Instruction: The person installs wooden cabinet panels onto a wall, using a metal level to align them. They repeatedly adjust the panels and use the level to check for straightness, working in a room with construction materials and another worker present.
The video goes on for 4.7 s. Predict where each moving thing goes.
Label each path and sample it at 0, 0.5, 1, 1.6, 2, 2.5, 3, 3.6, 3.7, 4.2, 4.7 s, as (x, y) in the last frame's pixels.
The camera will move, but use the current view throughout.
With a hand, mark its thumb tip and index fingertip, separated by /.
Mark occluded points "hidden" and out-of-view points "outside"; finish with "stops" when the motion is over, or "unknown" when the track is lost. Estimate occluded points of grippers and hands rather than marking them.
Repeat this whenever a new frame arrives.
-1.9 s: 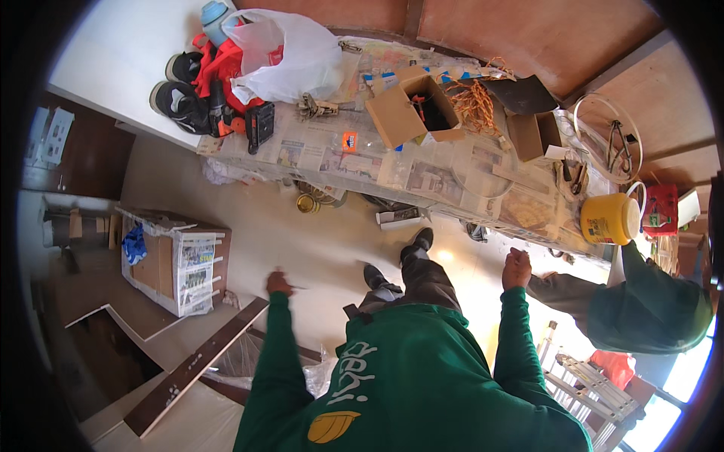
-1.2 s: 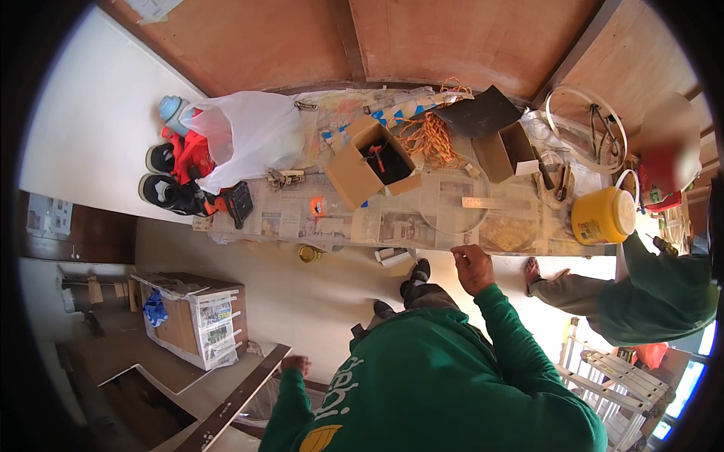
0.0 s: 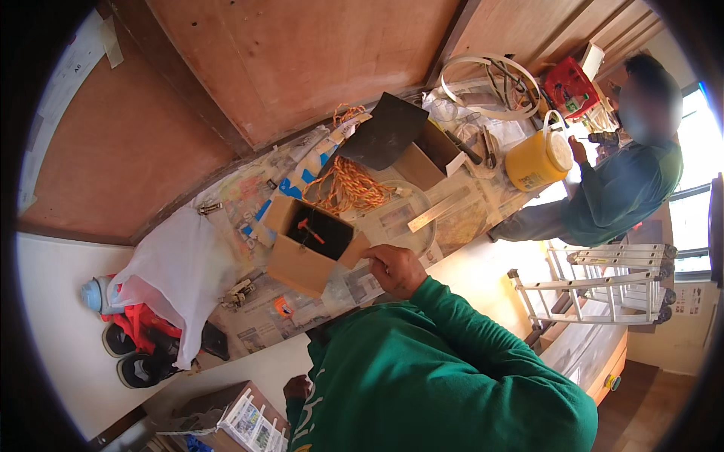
flat metal ruler-like blade: (437, 211) (437, 211) (437, 211) (437, 211) (437, 211) (437, 211) (437, 211) (421, 212) (423, 207) (408, 201) (377, 242)
left hand: (304, 377)/(307, 374) (294, 362)/(299, 361) (285, 311)/(270, 290) (260, 287)/(253, 281) (254, 252)/(251, 238) (309, 278)/(294, 264) (322, 290)/(309, 280) (311, 269)/(313, 259) (305, 271)/(305, 261) (167, 164)/(162, 157) (168, 160)/(151, 151)
right hand: (376, 264)/(366, 255) (402, 263)/(393, 254) (353, 254)/(359, 233) (365, 250)/(369, 245) (380, 240)/(377, 233) (452, 189)/(454, 179) (469, 157)/(466, 158) (420, 227)/(420, 219) (421, 220)/(423, 216) (405, 206)/(405, 207) (363, 246)/(371, 239)

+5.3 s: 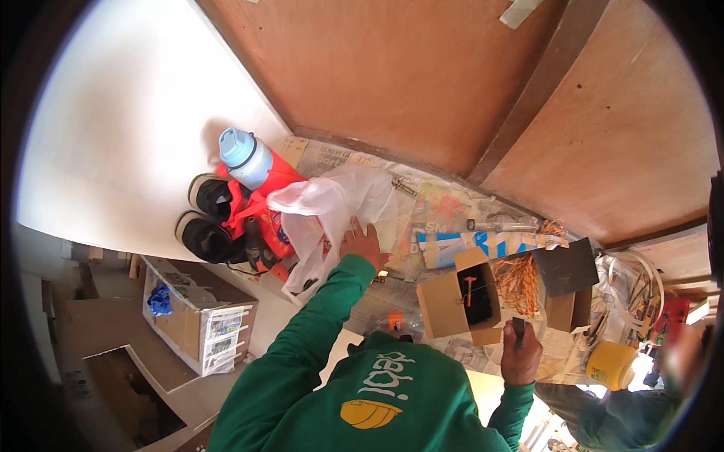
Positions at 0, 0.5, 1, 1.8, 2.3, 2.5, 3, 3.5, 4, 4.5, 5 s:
flat metal ruler-like blade: (518, 332) (522, 322) (529, 316) (557, 324) (579, 330) (560, 381) (493, 411) (448, 415) (438, 397) (438, 351) (446, 345)
left hand: (392, 256)/(369, 225) (404, 178)/(392, 151) (332, 215)/(336, 193) (547, 305)/(550, 281) (544, 342)/(543, 317) (513, 375)/(509, 357) (464, 396)/(465, 387) (440, 408)/(441, 394) (416, 386)/(413, 378) (424, 331)/(424, 318) (483, 194)/(481, 196)
right hand: (511, 327)/(514, 325) (514, 319)/(518, 315) (517, 311)/(521, 305) (639, 282)/(643, 270) (657, 326)/(647, 310) (626, 375)/(620, 349) (523, 431)/(523, 423) (454, 429)/(460, 430) (452, 412)/(458, 411) (458, 372)/(463, 372) (455, 379)/(460, 382)

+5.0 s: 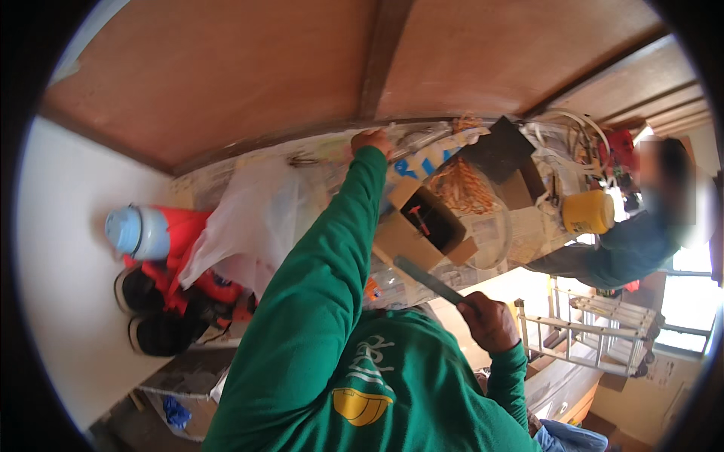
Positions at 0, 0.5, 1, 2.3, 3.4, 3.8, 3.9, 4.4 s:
flat metal ruler-like blade: (432, 282) (457, 288) (519, 241) (502, 116) (381, 105) (382, 103) (381, 104) (379, 109)
left hand: (380, 127)/(380, 130) (373, 117)/(377, 122) (461, 134)/(441, 117) (413, 121)/(402, 125) (357, 120)/(347, 117) (355, 121)/(346, 122) (357, 121)/(348, 122) (346, 133)/(345, 123)
right hand: (462, 307)/(467, 306) (479, 319)/(482, 319) (536, 284)/(536, 281) (544, 132)/(541, 127) (409, 92)/(416, 87) (415, 89)/(415, 83) (414, 86)/(412, 78) (416, 93)/(417, 90)

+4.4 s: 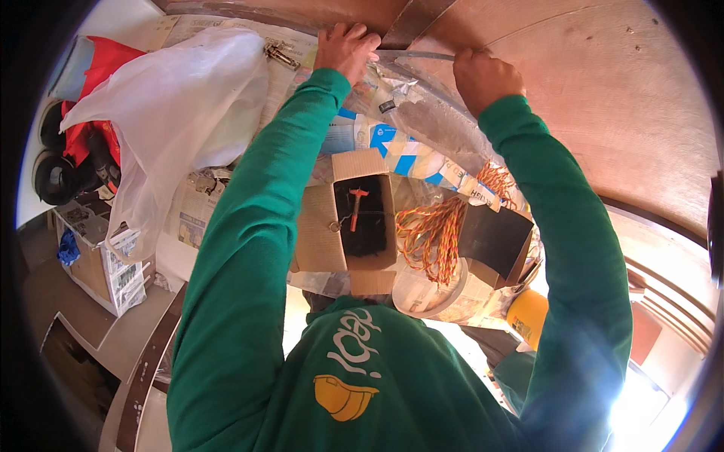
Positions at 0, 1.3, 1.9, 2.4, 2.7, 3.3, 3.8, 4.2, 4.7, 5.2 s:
flat metal ruler-like blade: (416, 55) (418, 61) (416, 65) (414, 64) (414, 66) (410, 65) (424, 66) (426, 71) (427, 72) (429, 80)
left hand: (363, 58)/(369, 46) (379, 57)/(374, 36) (373, 58)/(372, 49) (363, 63)/(368, 53) (365, 64)/(368, 54) (363, 60)/(364, 53) (381, 60)/(374, 46) (378, 60)/(373, 44) (382, 62)/(370, 44) (383, 69)/(365, 54)
right hand: (471, 68)/(475, 67) (469, 73)/(472, 68) (467, 79)/(470, 75) (462, 81)/(467, 77) (466, 86)/(470, 83) (461, 85)/(464, 82) (466, 87)/(475, 87) (466, 92)/(473, 93) (465, 95)/(470, 93) (460, 106)/(469, 108)

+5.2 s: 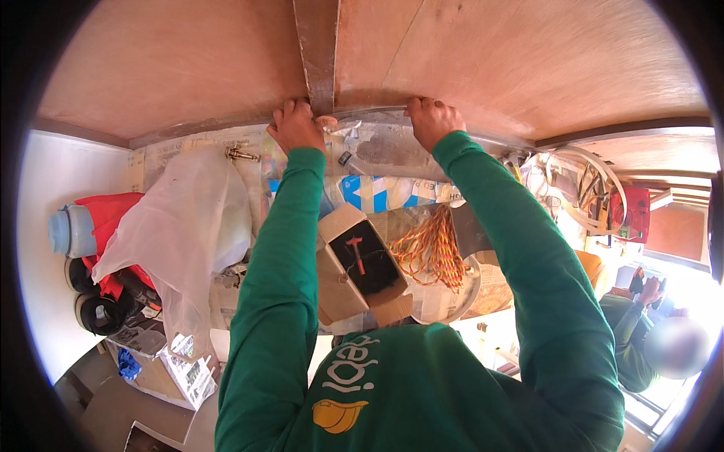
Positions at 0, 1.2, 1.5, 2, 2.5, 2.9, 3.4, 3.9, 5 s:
flat metal ruler-like blade: (371, 110) (382, 113) (390, 108) (391, 115) (389, 111) (389, 117) (387, 109) (388, 121) (403, 114)
left hand: (329, 120)/(308, 115) (343, 119)/(297, 106) (349, 116)/(300, 106) (346, 120)/(301, 114) (345, 117)/(296, 103) (348, 121)/(297, 113) (343, 114)/(296, 104) (347, 123)/(299, 118) (371, 138)/(362, 133)
right hand: (410, 118)/(418, 115) (429, 118)/(427, 115) (437, 114)/(435, 111) (437, 122)/(439, 119) (436, 116)/(436, 114) (437, 120)/(439, 118) (431, 114)/(432, 112) (431, 126)/(432, 123) (452, 115)/(453, 113)

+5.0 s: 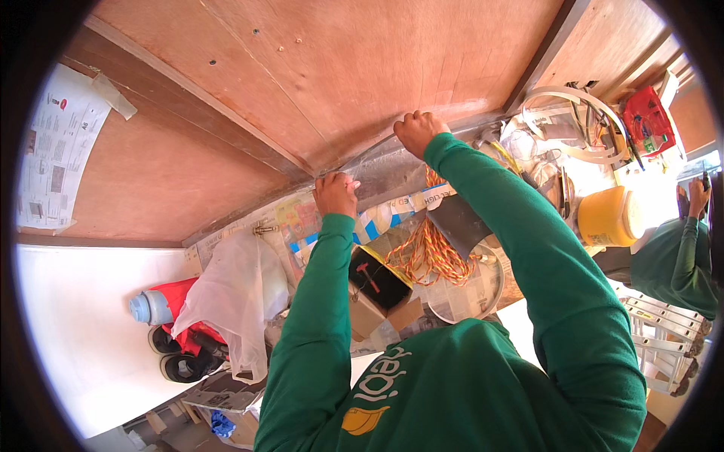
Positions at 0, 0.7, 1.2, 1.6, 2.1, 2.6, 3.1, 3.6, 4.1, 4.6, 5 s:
flat metal ruler-like blade: (369, 153) (372, 146) (375, 146) (380, 149) (377, 142) (383, 147) (379, 145) (385, 150) stops
left hand: (355, 183)/(347, 182) (347, 165)/(341, 162) (346, 166)/(343, 163) (344, 167)/(347, 163) (347, 169)/(348, 161) (351, 174)/(352, 163) (352, 162)/(349, 156) (352, 169)/(351, 165) (360, 160)/(357, 152) (365, 174)/(354, 169) (371, 181)/(365, 183)
right hand: (407, 132)/(409, 129) (409, 134)/(412, 133) (411, 134)/(413, 132) (414, 136)/(416, 133) (408, 130)/(410, 126) (411, 136)/(415, 132) (409, 132)/(412, 131) (414, 136)/(418, 133) (421, 130)/(420, 124) (421, 132)/(425, 128) (424, 129)/(426, 128)

